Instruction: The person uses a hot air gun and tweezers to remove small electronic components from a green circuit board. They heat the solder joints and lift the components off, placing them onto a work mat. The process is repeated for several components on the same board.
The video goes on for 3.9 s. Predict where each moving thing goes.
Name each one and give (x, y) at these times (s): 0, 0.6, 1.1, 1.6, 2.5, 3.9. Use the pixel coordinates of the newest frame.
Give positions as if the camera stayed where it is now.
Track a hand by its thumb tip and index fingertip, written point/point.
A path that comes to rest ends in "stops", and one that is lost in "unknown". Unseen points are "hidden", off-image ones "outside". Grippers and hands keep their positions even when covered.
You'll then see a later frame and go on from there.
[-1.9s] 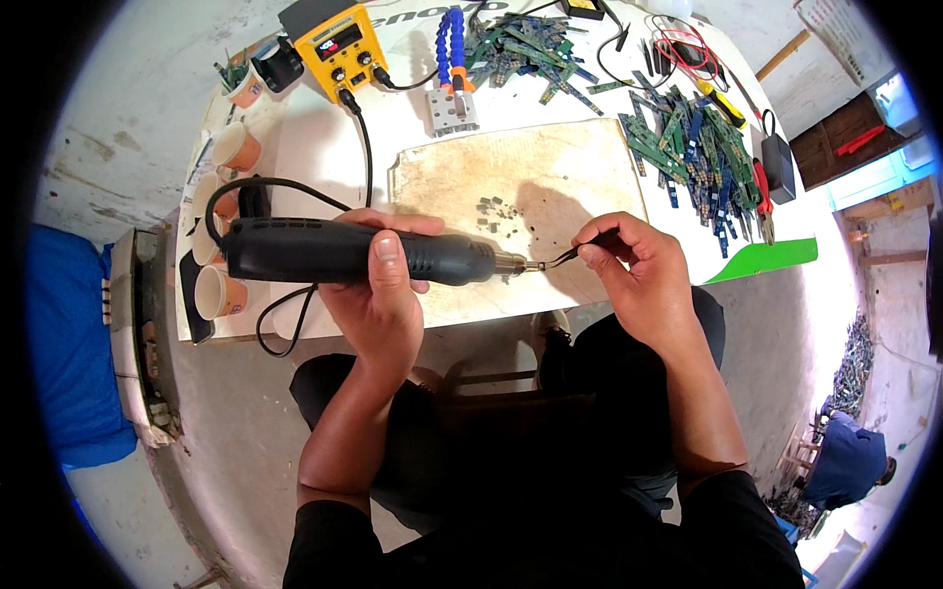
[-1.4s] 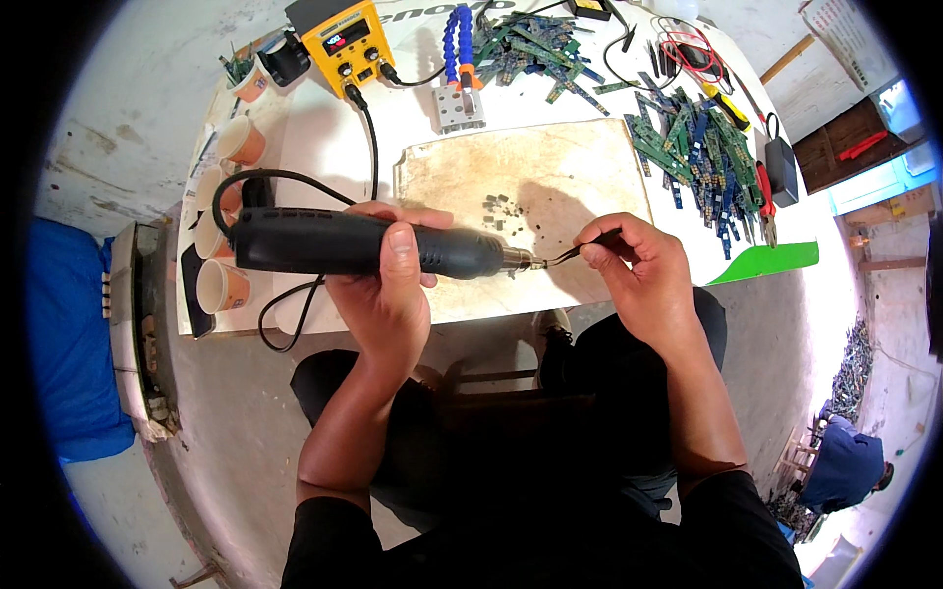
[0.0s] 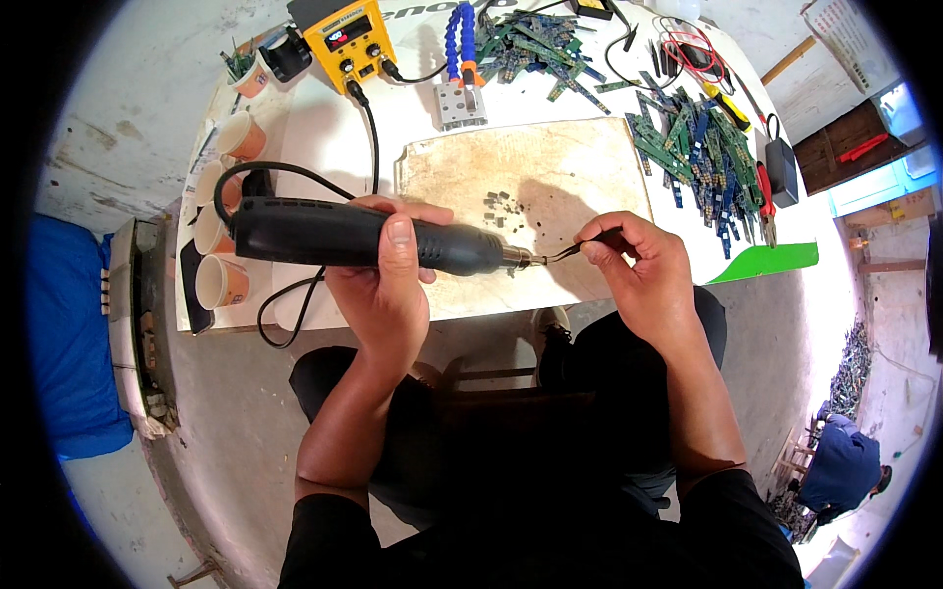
left hand: (392, 218)/(401, 206) (408, 218)/(406, 208) (404, 217)/(404, 209) (405, 221)/(401, 209) (400, 221)/(396, 209) (371, 218)/(386, 205)

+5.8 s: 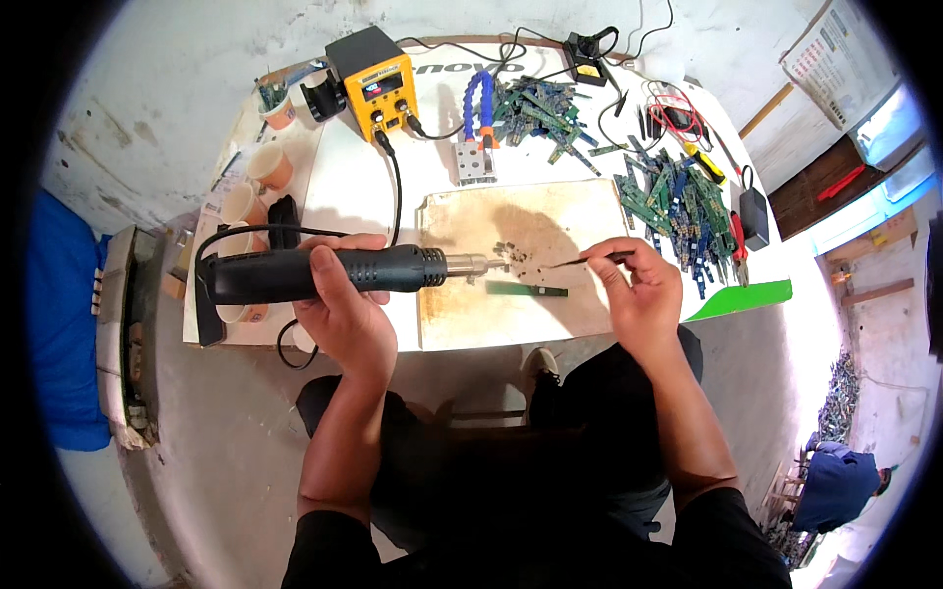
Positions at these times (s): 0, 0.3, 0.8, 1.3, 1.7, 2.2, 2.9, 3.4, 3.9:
black tweezers: (589, 259) (582, 256) (562, 273) (559, 280) (546, 312) (543, 309) (545, 298) (633, 153) (658, 139)
narrow green circuit board: (528, 290) (528, 290) (528, 290) (522, 303) (513, 315) (510, 298) (513, 295) (601, 149) (605, 151)
left hand: (315, 249)/(342, 243) (316, 242)/(343, 237) (323, 239)/(344, 238) (322, 239)/(346, 235) (325, 237)/(345, 234) (327, 238)/(345, 234) (346, 238)/(361, 238) (341, 236)/(360, 234) (361, 241)/(376, 237)
right hand: (594, 261)/(595, 254) (595, 255)/(596, 246) (561, 281)/(562, 270) (560, 288)/(561, 277) (558, 315)/(553, 310) (560, 316)/(554, 311) (566, 305)/(562, 303) (624, 165)/(625, 160) (674, 139)/(675, 135)

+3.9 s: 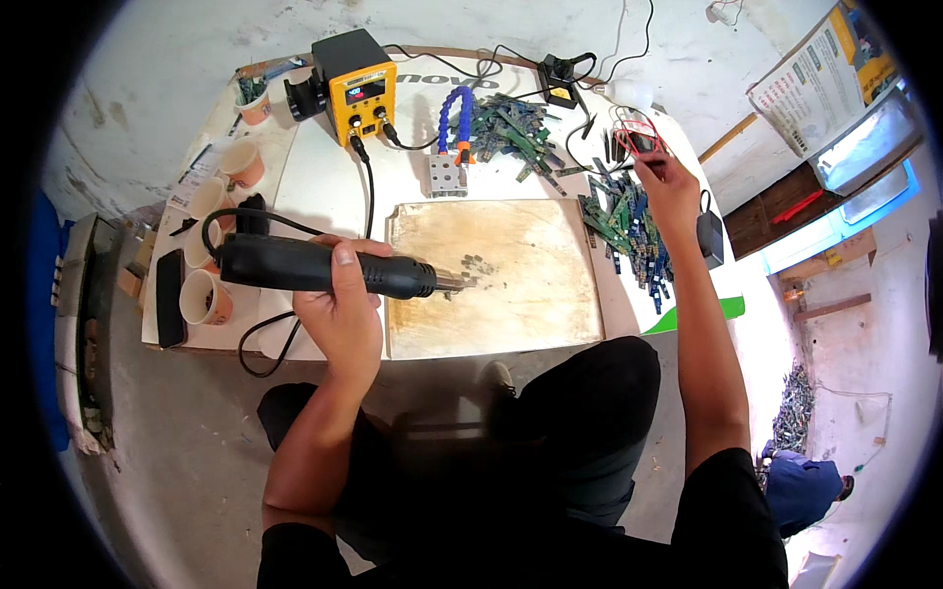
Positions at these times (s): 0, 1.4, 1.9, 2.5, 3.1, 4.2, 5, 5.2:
black hot air gun: (336, 269) (330, 277) (316, 278) (303, 287) (298, 288) (304, 286) stops
narrow green circuit board: hidden hidden (609, 228) (524, 316) (498, 265) (547, 232) (459, 275) (471, 256)
left hand: (341, 244)/(355, 241) (325, 257)/(330, 237) (312, 258)/(301, 237) (303, 268)/(289, 243) (299, 266)/(285, 241) (309, 263)/(295, 241) (315, 267)/(307, 243) (313, 267)/(304, 242)
right hand: (642, 164)/(643, 160) (620, 241)/(620, 236) (615, 242)/(620, 233) (558, 314)/(554, 309) (529, 266)/(524, 261) (568, 246)/(565, 244) (491, 285)/(491, 281) (503, 271)/(501, 266)

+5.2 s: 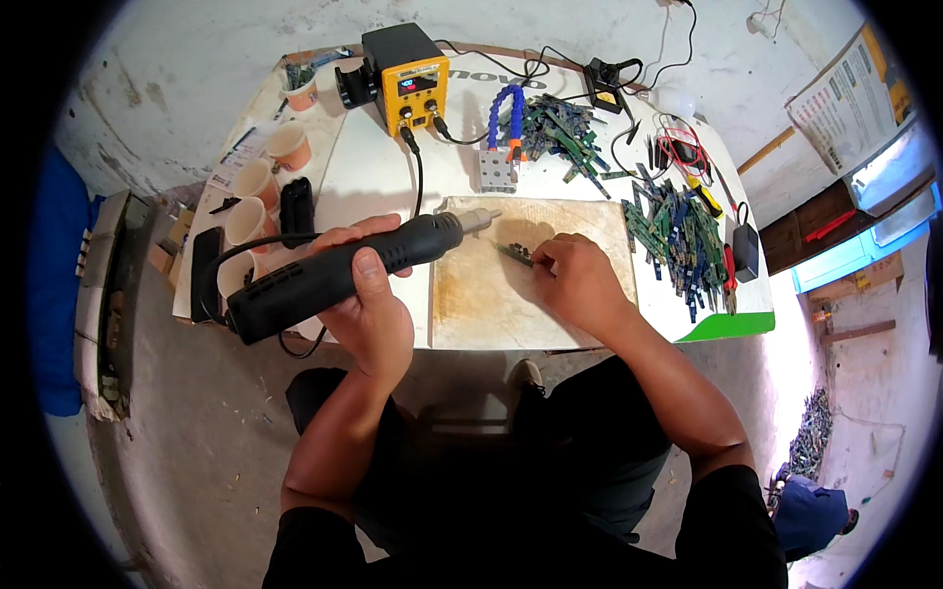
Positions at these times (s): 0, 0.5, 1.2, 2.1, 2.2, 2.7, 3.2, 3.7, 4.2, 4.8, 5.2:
black hot air gun: (354, 269) (359, 276) (355, 271) (372, 278) (372, 280) (378, 283) (372, 283) stops
black tweezers: hidden hidden (586, 258) (545, 277) (549, 274) (557, 268) (555, 272) (554, 271) (551, 274) (547, 277) (540, 288)
narrow green circuit board: (513, 253) (516, 307) (532, 295) stops
left hand: (364, 252)/(354, 228) (361, 254)/(361, 238) (399, 249)/(405, 251) (411, 260)/(401, 248) (412, 261)/(399, 248) (415, 264)/(402, 254) (409, 265)/(395, 252) stops
right hand: (543, 270)/(542, 264) (551, 316)/(542, 306) (599, 229)/(566, 240) (553, 282)/(546, 269) (556, 280)/(549, 267) (562, 274)/(553, 262) (556, 281)/(551, 268) (555, 279)/(552, 266) (553, 282)/(550, 269) (549, 283)/(547, 272) (541, 295)/(541, 284)

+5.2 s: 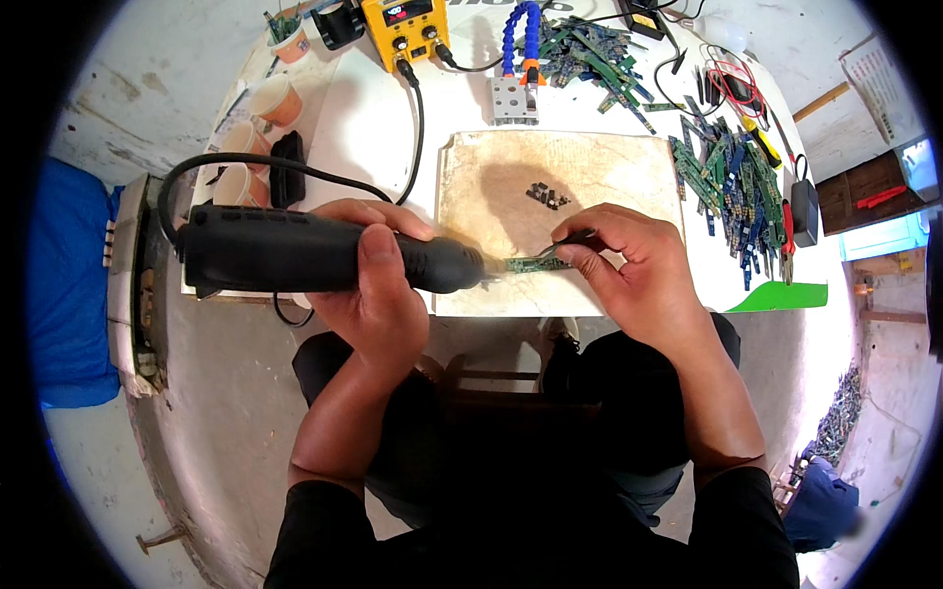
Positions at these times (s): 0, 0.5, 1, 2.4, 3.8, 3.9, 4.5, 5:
black tweezers: (567, 244) (564, 251) (563, 253) (554, 259) (551, 261) (552, 261) (549, 267) (556, 253)
left hand: (380, 226)/(365, 214) (374, 230)/(354, 217) (375, 226)/(352, 211) (369, 226)/(343, 209) (362, 223)/(361, 208) stops
right hand: (569, 253)/(569, 239) (565, 260)/(567, 248) (566, 261)/(567, 249) (556, 269)/(558, 257) (552, 271)/(555, 261) (553, 272)/(554, 262) (552, 276)/(548, 265) (563, 259)/(562, 246)

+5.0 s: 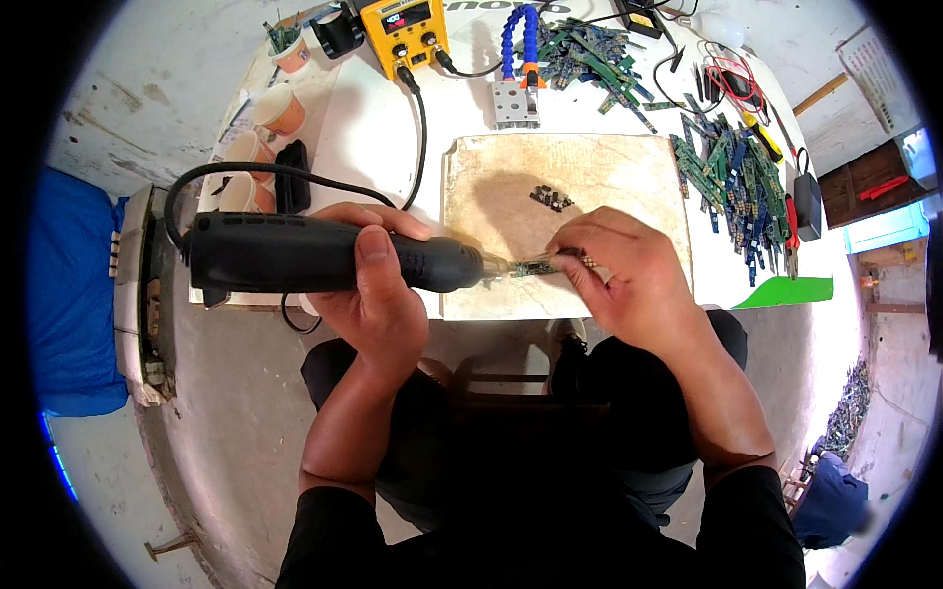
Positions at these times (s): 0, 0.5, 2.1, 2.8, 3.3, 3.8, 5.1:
black tweezers: (560, 255) (587, 197) (572, 226) (566, 241) (561, 248) (563, 246) (576, 225)
right hand: (568, 260)/(566, 248) (590, 207)/(586, 194) (579, 234)/(577, 222) (573, 251)/(570, 240) (570, 257)/(563, 246) (569, 257)/(563, 244) (579, 233)/(577, 219)

